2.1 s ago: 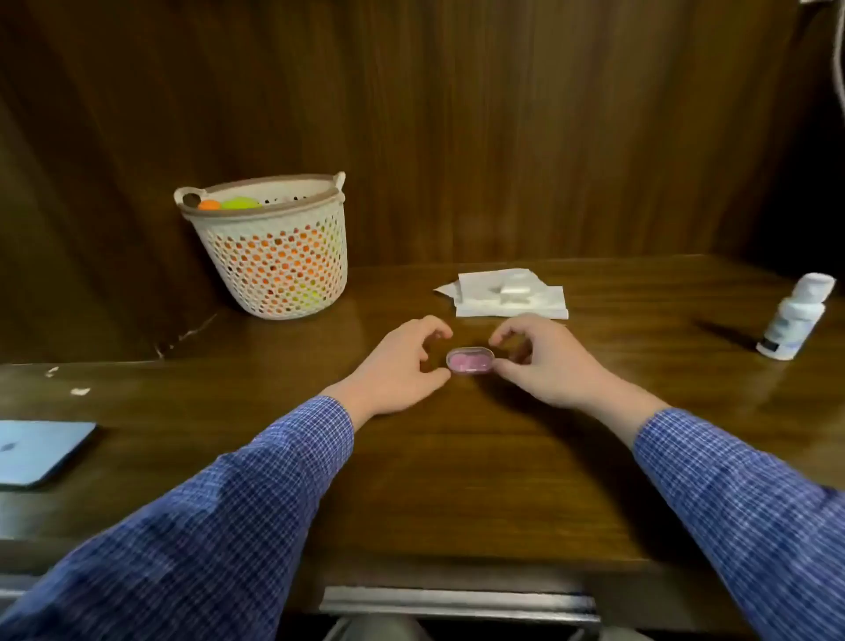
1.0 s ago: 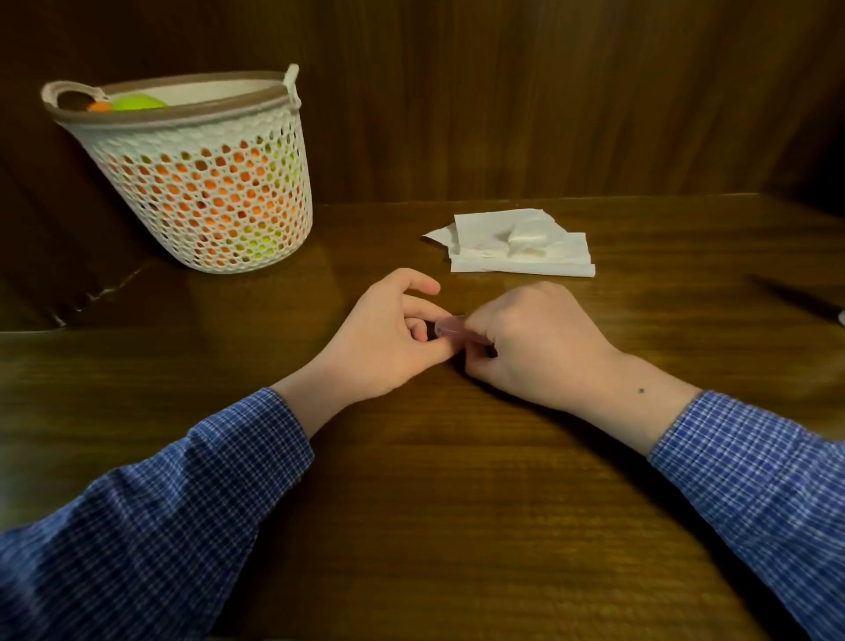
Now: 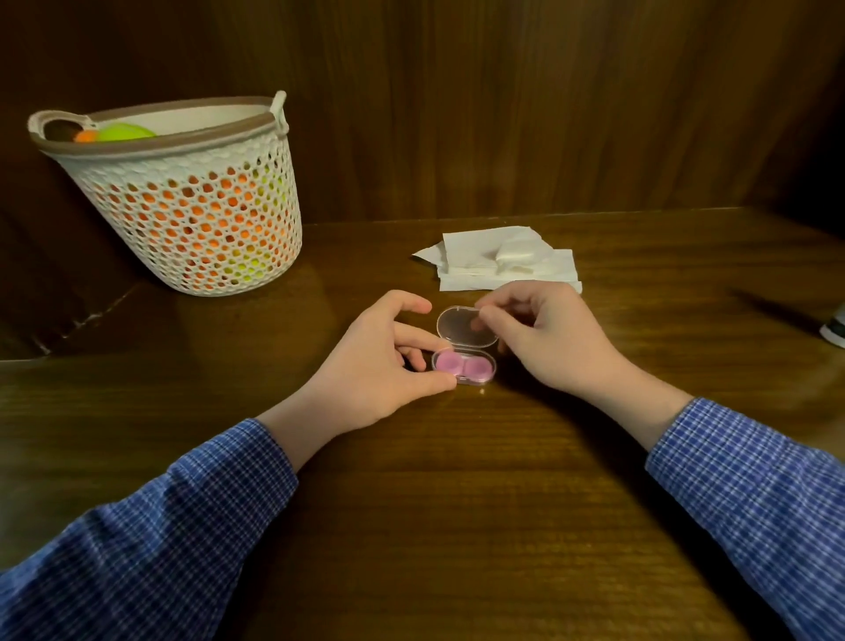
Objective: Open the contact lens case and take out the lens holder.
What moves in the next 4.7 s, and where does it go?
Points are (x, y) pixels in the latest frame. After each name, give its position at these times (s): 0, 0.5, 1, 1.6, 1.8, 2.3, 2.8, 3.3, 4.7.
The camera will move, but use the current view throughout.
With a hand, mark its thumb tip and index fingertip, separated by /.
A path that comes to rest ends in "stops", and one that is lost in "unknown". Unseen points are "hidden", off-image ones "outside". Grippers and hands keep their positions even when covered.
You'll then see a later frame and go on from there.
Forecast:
translucent two-well lens holder: (465, 369) (465, 366) (464, 366) (464, 363) (477, 347) (495, 355) (493, 373) (489, 377) (485, 406)
pink round lid: (478, 369) (478, 366) (475, 365) (476, 362) (492, 349) (510, 355) (508, 371) (503, 375) (502, 400)
pink round lid: (450, 363) (450, 362) (451, 362) (449, 360) (464, 340) (479, 353) (477, 373) (473, 377) (471, 408)
left hand: (455, 380)/(436, 303) (462, 377)/(428, 292) (463, 377)/(447, 314) (463, 377)/(451, 317) (456, 372)/(447, 323) (454, 373)/(446, 333) (449, 360)/(460, 348) (449, 360)/(458, 351) (478, 418)/(485, 403)
right hand: (481, 307)/(470, 310) (472, 353)/(470, 351) (465, 363)/(466, 357) (470, 359)/(470, 354) (482, 349)/(481, 337) (499, 352)/(476, 331) (493, 365)/(471, 354) (493, 368)/(470, 350) (483, 422)/(491, 408)

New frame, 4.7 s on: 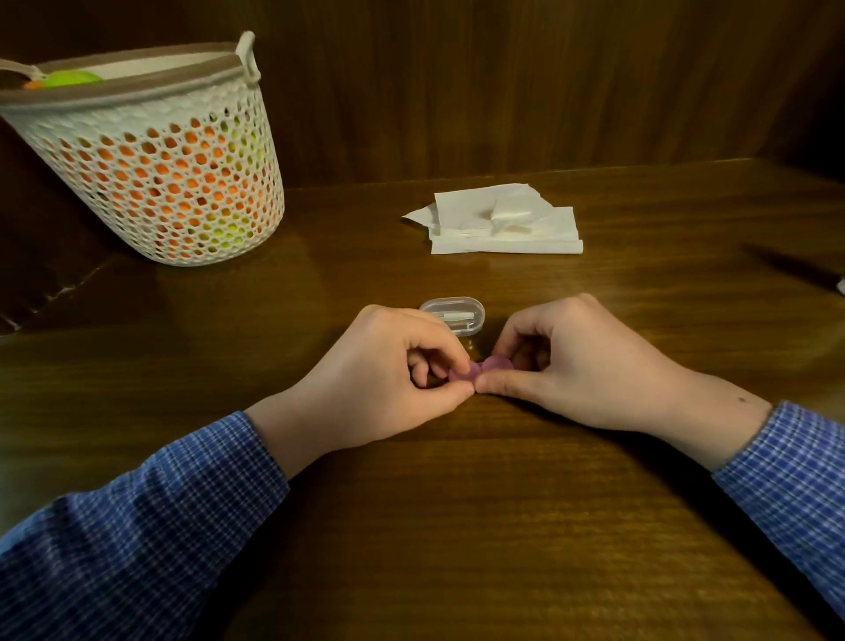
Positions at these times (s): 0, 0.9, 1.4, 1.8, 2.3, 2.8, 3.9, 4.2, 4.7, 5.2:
right hand: (475, 387)/(484, 373) (477, 387)/(491, 373) (476, 393)/(487, 380) (483, 386)/(470, 338) (485, 383)/(474, 330) (486, 383)/(478, 331) (487, 385)/(479, 330) (492, 385)/(482, 334) (493, 390)/(475, 333) (492, 393)/(476, 336)

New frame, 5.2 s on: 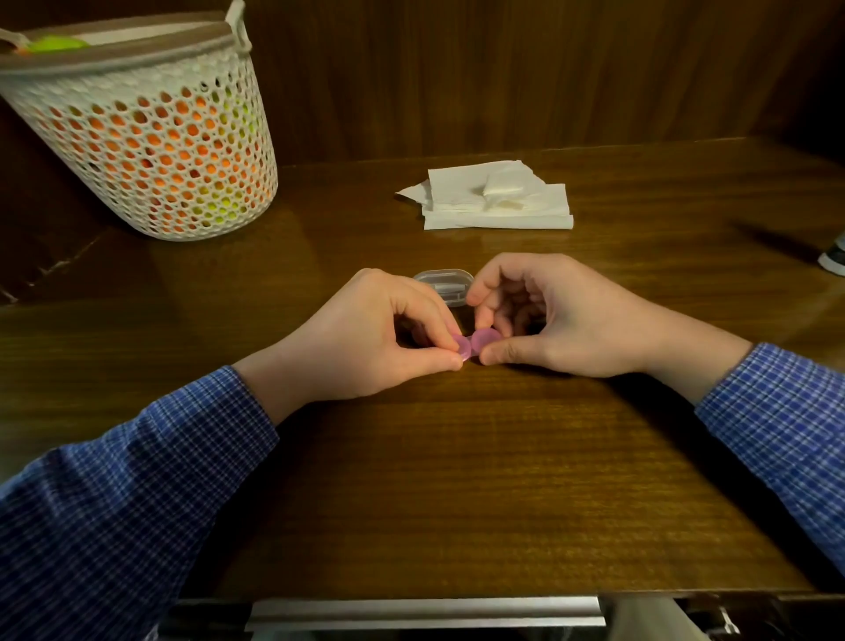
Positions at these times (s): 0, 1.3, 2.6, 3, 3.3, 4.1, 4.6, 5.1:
pink round lid: (486, 340) (488, 344) (483, 346) (483, 345) (484, 344) (484, 343) (491, 317) (507, 324)
right hand: (480, 359)/(466, 305) (476, 364)/(461, 317) (478, 369)/(461, 316) (478, 365)/(461, 316) (487, 358)/(461, 315) (480, 354)/(465, 320) (501, 327)/(478, 296) (508, 332)/(503, 314)

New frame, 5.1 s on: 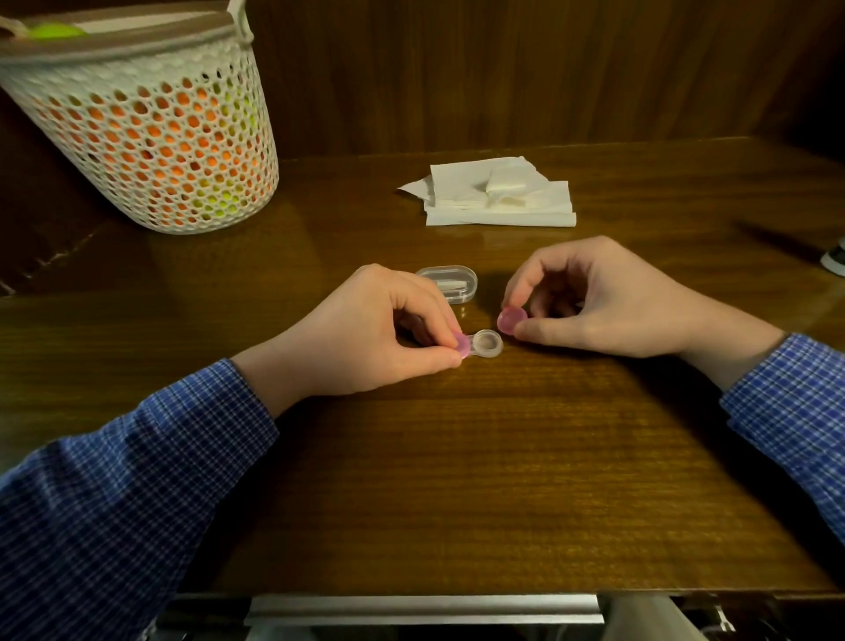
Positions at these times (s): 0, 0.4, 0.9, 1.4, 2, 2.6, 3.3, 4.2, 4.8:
pink round lid: (512, 321) (506, 314) (500, 308) stops
pink round lid: (462, 345) (463, 345) (454, 346) (474, 353) (485, 353) (490, 345) stops
left hand: (461, 355)/(465, 346) (461, 356)/(467, 345) (441, 353)/(468, 309) (456, 356)/(467, 308) (466, 353)/(466, 293) (468, 353)/(470, 289) (467, 354)/(471, 301) stops
right hand: (511, 329)/(506, 312) (503, 318)/(500, 284) (499, 353)/(493, 296) (488, 336)/(492, 294) (480, 348)/(487, 305) (482, 353)/(473, 314) (472, 361)/(483, 350) (479, 360)/(479, 351) (481, 358)/(464, 309)

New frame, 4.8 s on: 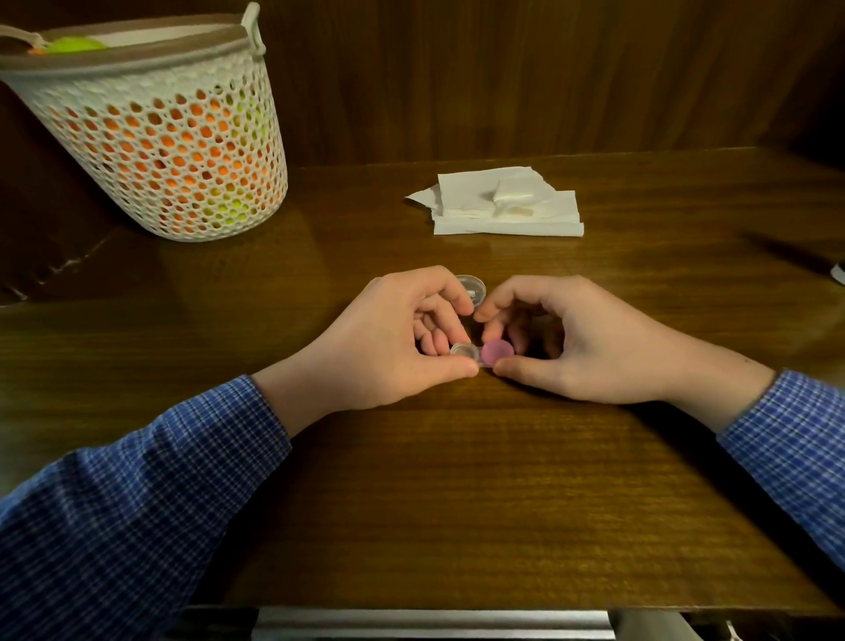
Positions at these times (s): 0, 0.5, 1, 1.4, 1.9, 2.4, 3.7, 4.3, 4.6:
pink round lid: (496, 353) (497, 351) (496, 352) (496, 351) (496, 350) (496, 350) (514, 320) (525, 313) (524, 318)
right hand: (491, 368)/(473, 319) (489, 369)/(474, 319) (486, 370)/(474, 323) (485, 371)/(472, 322) (486, 364)/(475, 321) (489, 360)/(477, 327) (508, 329)/(484, 300) (518, 322)/(525, 304) (495, 364)/(494, 320)

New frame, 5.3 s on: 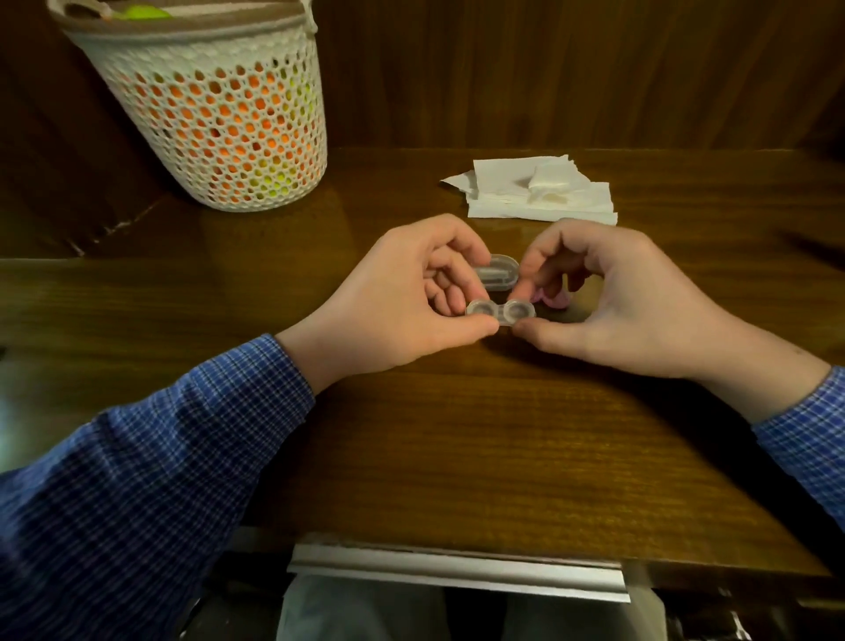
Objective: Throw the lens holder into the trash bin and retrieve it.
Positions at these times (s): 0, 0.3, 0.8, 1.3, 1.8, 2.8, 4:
translucent two-well lens holder: (500, 312) (334, 307) outside outside outside hidden (517, 292)
left hand: (496, 322)/(490, 263) (333, 323)/(303, 237) outside outside outside outside (516, 313)/(502, 253)
right hand: (511, 327)/(514, 278) (343, 325)/(353, 256) outside unknown

